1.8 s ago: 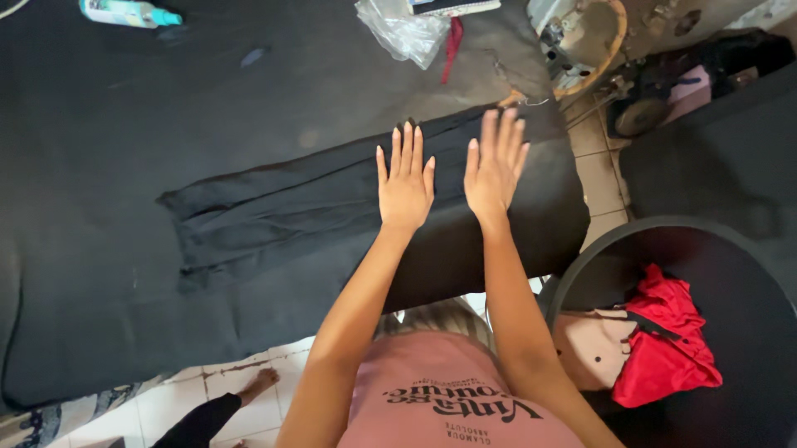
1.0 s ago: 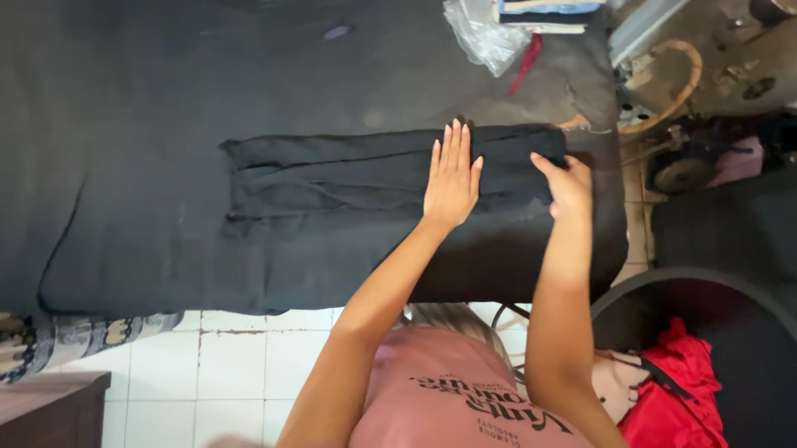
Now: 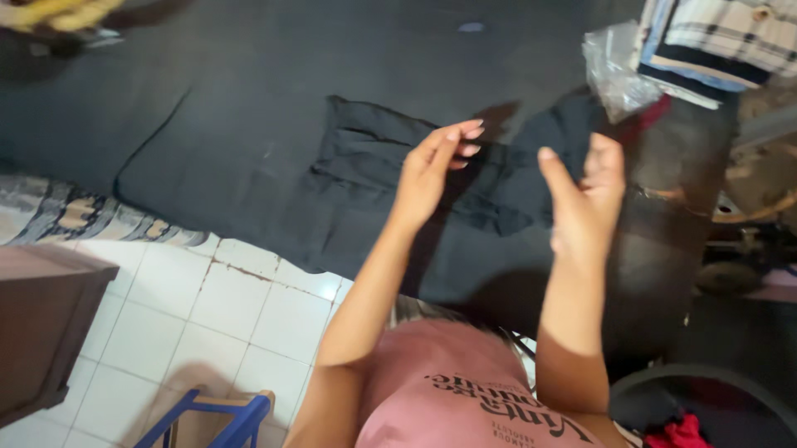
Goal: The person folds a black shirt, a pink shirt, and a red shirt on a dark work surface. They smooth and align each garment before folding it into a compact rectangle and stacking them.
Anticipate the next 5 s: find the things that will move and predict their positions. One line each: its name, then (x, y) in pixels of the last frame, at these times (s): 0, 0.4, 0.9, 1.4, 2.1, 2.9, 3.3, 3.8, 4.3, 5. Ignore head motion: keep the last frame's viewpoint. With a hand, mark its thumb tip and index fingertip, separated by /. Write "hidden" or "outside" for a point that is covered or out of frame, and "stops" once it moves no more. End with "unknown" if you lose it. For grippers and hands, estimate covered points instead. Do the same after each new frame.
black button-up shirt: (479, 180) (419, 176) (399, 169) (418, 180) stops
left hand: (450, 136)/(471, 129) (336, 123)/(341, 124) (326, 143)/(312, 115) (335, 184)/(322, 171) (331, 185)/(330, 184) (402, 150)/(396, 119) (390, 151)/(380, 115) stops
right hand: (543, 155)/(574, 134) (348, 184)/(361, 139) (424, 193)/(435, 157) (372, 187)/(368, 169) (368, 169)/(368, 159) (443, 177)/(452, 143) (442, 178)/(450, 144) (498, 161)/(507, 154) (499, 157)/(499, 148) (486, 190)/(508, 180)

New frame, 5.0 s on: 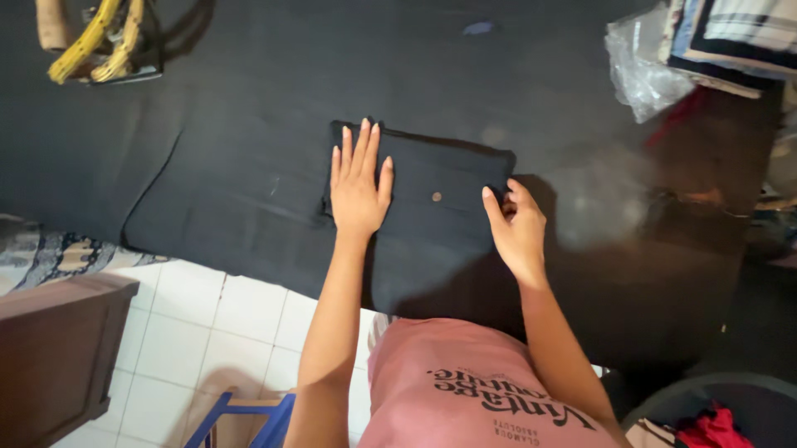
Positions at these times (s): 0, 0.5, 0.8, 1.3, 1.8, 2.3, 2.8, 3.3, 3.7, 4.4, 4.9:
black button-up shirt: (420, 187) (437, 188) (474, 132) (470, 95) (462, 118) (464, 124) (467, 134) (527, 161) (719, 102) outside outside
left hand: (387, 161)/(374, 126) (371, 195)/(376, 177) (411, 154)/(429, 153) (427, 49)/(443, 56) (450, 147)/(433, 107) (430, 161)/(412, 143) (446, 160)/(416, 141) (506, 157)/(488, 128) (722, 64)/(685, 27) outside outside
right hand: (487, 191)/(509, 178) (505, 176)/(519, 165) (533, 99)/(555, 69) (477, 205)/(460, 192) (464, 195)/(472, 153) (506, 166)/(521, 154) (503, 164)/(503, 143) (585, 164)/(582, 132) outside outside outside

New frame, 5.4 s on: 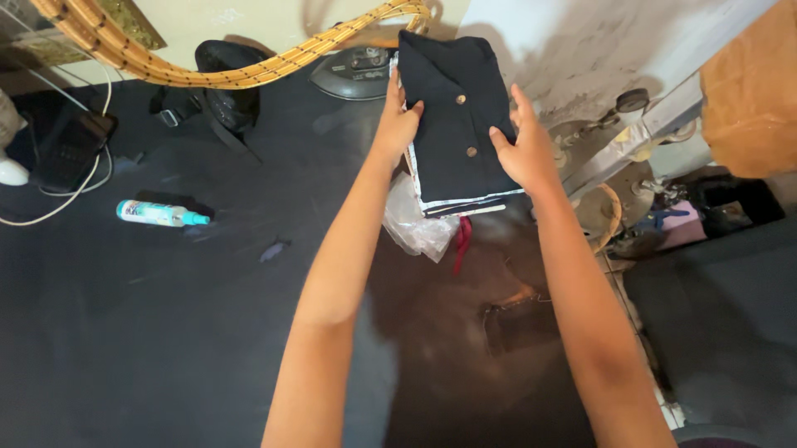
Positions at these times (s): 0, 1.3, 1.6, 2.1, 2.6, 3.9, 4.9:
black button-up shirt: (456, 118) (418, 363) stops
left hand: (421, 104)/(393, 65) (454, 108)/(429, 82) (435, 144)/(405, 109) (399, 386)/(383, 347) outside/(436, 441) outside outside
right hand: (494, 131)/(521, 83) (459, 97)/(455, 74) (455, 114)/(458, 96) (397, 366)/(401, 329) outside outside outside

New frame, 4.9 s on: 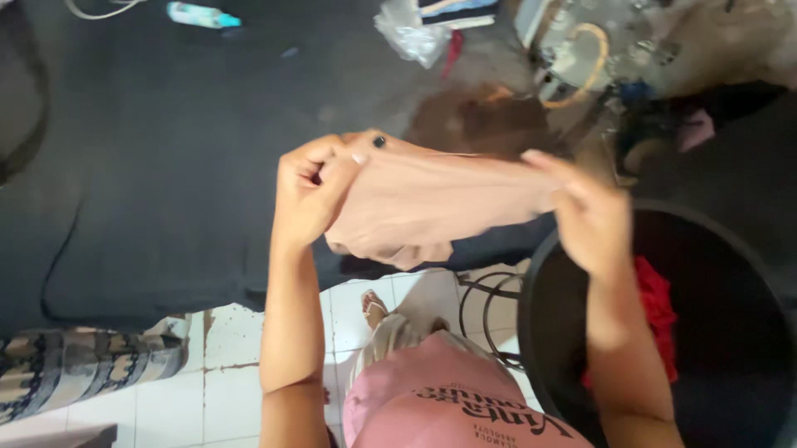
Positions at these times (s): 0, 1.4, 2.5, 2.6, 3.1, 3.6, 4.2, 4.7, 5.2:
pink collared shirt: (423, 199) (351, 167) (344, 159) (351, 164) (353, 168) (363, 173) (405, 144) (502, 168) (411, 169)
left hand: (364, 153)/(356, 169) (316, 201)/(284, 180) (242, 170)/(255, 153) (243, 196)/(255, 178) (299, 291)/(285, 243) (265, 244)/(273, 225) (327, 195)/(334, 159) (388, 300)/(415, 267) (357, 214)/(346, 177)
right hand: (560, 195)/(539, 163) (363, 213)/(362, 177) (379, 232)/(357, 210) (394, 220)/(379, 191) (366, 260)/(354, 232) (379, 276)/(374, 251) (515, 91)/(508, 81) (600, 103)/(636, 84) (484, 147)/(473, 110)

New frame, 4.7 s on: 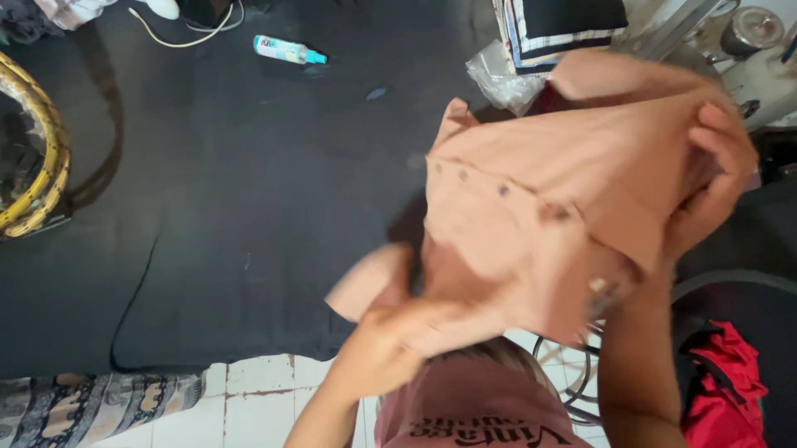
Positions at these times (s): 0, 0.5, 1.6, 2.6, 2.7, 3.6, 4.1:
pink collared shirt: (542, 205) (443, 196) (540, 194) (448, 208) (443, 208) (418, 203) (418, 203)
left hand: (427, 333)/(456, 303) (389, 239)/(381, 203) (507, 280)/(508, 267) (301, 288)/(309, 292) (295, 293)/(302, 297) (307, 234)/(288, 206) (329, 212)/(308, 188)
right hand: (648, 151)/(687, 135) (517, 178)/(508, 142) (575, 120)/(543, 93) (352, 124)/(347, 120) (338, 130)/(334, 127) (308, 210)/(297, 197) (445, 236)/(450, 207)

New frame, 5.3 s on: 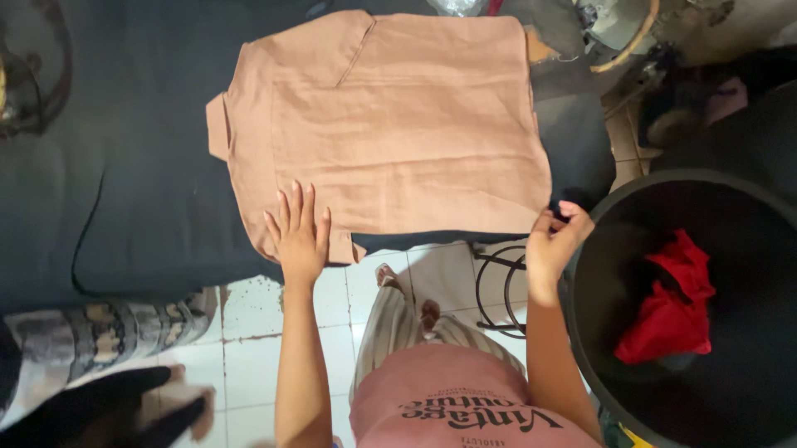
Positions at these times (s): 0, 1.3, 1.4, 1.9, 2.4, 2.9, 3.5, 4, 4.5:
pink collared shirt: (392, 131) (377, 136) (379, 135) (407, 145) (407, 145) (407, 145) (408, 156) (398, 163) (406, 195)
left hand: (327, 215)/(309, 187) (265, 249)/(233, 241) (277, 229)/(240, 219) (328, 160)/(305, 138) (332, 174)/(307, 150) (279, 143)/(263, 111) (230, 137)/(207, 114) (225, 137)/(217, 130) (231, 141)/(227, 130)
right hand: (548, 207)/(561, 201) (496, 226)/(479, 192) (492, 215)/(478, 184) (518, 146)/(543, 123) (528, 163)/(554, 141) (404, 139)/(411, 94) (377, 125)/(385, 76) (350, 47)/(335, 32) (335, 245)/(308, 234)

